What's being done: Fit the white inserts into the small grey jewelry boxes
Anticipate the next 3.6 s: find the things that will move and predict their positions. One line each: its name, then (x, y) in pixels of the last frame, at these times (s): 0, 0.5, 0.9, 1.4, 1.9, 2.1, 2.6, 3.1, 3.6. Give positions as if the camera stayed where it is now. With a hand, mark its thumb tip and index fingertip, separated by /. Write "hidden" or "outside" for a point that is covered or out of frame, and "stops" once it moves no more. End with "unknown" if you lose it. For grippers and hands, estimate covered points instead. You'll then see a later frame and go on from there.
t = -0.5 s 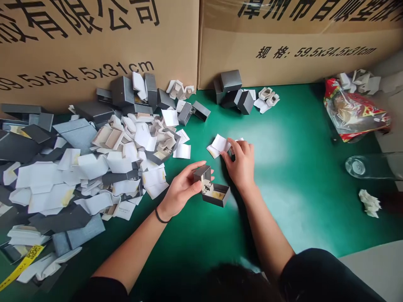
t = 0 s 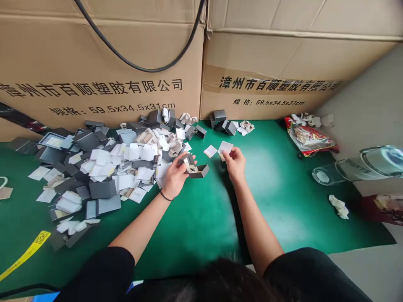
small grey hinged jewelry box: (194, 167) (188, 172) (193, 166) (196, 155) (196, 157) (192, 154) stops
flat white card insert: (225, 148) (203, 163) (195, 166) (198, 157) (195, 156) (194, 154) stops
left hand: (187, 165)/(188, 153) (180, 165)/(182, 153) (188, 158)/(192, 150) (194, 150)/(199, 144) (199, 159)/(200, 145) (194, 153)/(196, 143) (185, 144)/(195, 141) stops
right hand: (224, 151)/(227, 153) (203, 166)/(202, 162) (197, 164)/(201, 171) (198, 156)/(197, 155) (199, 157)/(198, 154) (204, 155)/(200, 155) (200, 154)/(197, 155) (199, 155)/(195, 156) (202, 152)/(198, 158)

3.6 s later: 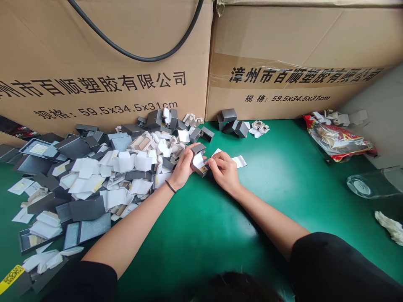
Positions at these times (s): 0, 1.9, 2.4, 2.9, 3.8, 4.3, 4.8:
small grey hinged jewelry box: (200, 160) hidden hidden hidden (198, 162) (196, 162) (195, 171)
flat white card insert: (198, 160) (198, 162) (197, 162) (197, 160) (197, 163) (194, 166) (184, 174)
right hand: (210, 159)/(205, 167) (203, 167)/(196, 162) (202, 168)/(195, 162) (206, 164)/(199, 163) (201, 169)/(198, 170) (196, 176)/(192, 171) (202, 188)/(199, 183)

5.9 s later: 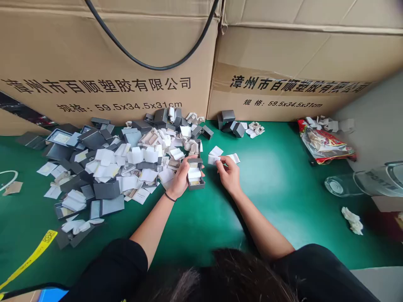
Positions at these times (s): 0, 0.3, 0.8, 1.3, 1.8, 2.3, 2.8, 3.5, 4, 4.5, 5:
small grey hinged jewelry box: (195, 174) (196, 173) (199, 171) (201, 174) (200, 174) (198, 171) (160, 170) (183, 172) (188, 167) (187, 167) (191, 168)
white lid lining insert: (213, 159) (215, 160) (198, 173) (199, 174) (199, 173) (197, 166) (158, 164) (186, 164) (191, 159) (190, 160) (194, 162)
left hand: (187, 162)/(196, 156) (190, 162)/(199, 159) (193, 161)/(200, 160) (196, 162)/(199, 165) (196, 162)/(198, 165) (193, 158)/(200, 161) (156, 161)/(166, 158) (183, 160)/(193, 155) (188, 155)/(198, 155) (188, 155)/(197, 155) (191, 157)/(201, 157)
right hand: (218, 162)/(215, 161) (221, 160)/(220, 153) (210, 172)/(200, 167) (207, 169)/(197, 164) (205, 168)/(200, 163) (208, 168)/(197, 161) (183, 173)/(181, 167) (215, 159)/(216, 162) (217, 159)/(216, 161) (209, 172)/(212, 152) (210, 169)/(209, 156)

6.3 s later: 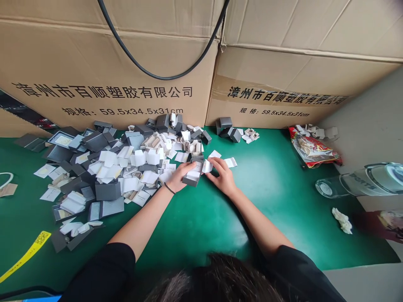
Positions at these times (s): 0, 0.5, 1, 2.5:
small grey hinged jewelry box: (193, 172) (190, 169) (198, 174) (206, 172)
folded white padded insert: (207, 167) (214, 160) (215, 158) (216, 161)
left hand: (197, 164)/(202, 165) (192, 159)/(197, 159) (196, 163)/(201, 154) (199, 169)/(204, 157)
right hand: (208, 173)/(207, 160) (213, 167)/(215, 155) (214, 165)/(216, 155) (216, 168)/(217, 157)

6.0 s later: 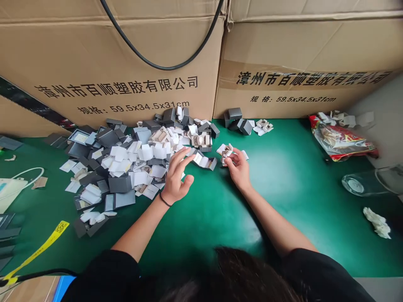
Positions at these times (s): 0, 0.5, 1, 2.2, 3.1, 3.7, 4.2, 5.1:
folded white padded insert: (227, 154) (224, 153) (227, 152) (209, 159) (209, 163) stops
left hand: (195, 176)/(197, 157) (203, 164)/(201, 145) (204, 171)/(203, 146) (202, 166)/(202, 144) (203, 167)/(201, 143) stops
right hand: (226, 157)/(229, 148) (222, 161)/(228, 153) (224, 160)/(229, 154) (212, 168)/(211, 161) (213, 171)/(209, 167) (214, 173)/(208, 170) (207, 169)/(208, 160) (207, 169)/(206, 160)

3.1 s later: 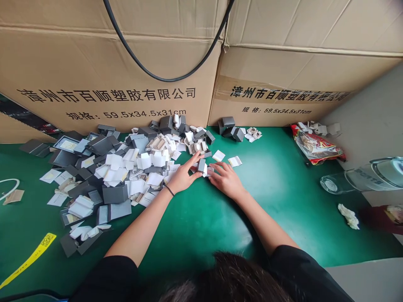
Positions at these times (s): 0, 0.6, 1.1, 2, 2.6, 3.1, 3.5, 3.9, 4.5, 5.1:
folded white padded insert: (207, 170) (207, 170) (209, 170) (208, 171) (209, 173) (204, 173) (201, 177) stops
left hand: (202, 174)/(199, 151) (202, 174)/(198, 149) (201, 174)/(197, 149) (201, 174)/(197, 149) (203, 175)/(199, 150) (199, 168)/(197, 149) (194, 159)/(199, 151) (195, 160)/(199, 153) (201, 163)/(201, 154) (198, 162)/(198, 153)
right hand: (211, 177)/(207, 174) (212, 179)/(206, 176) (206, 176)/(206, 167) (205, 176)/(204, 167) (207, 177)/(205, 173) (203, 179)/(201, 176) (196, 186)/(198, 175) (196, 181)/(197, 176) (200, 178)/(200, 177) (198, 180)/(196, 181)

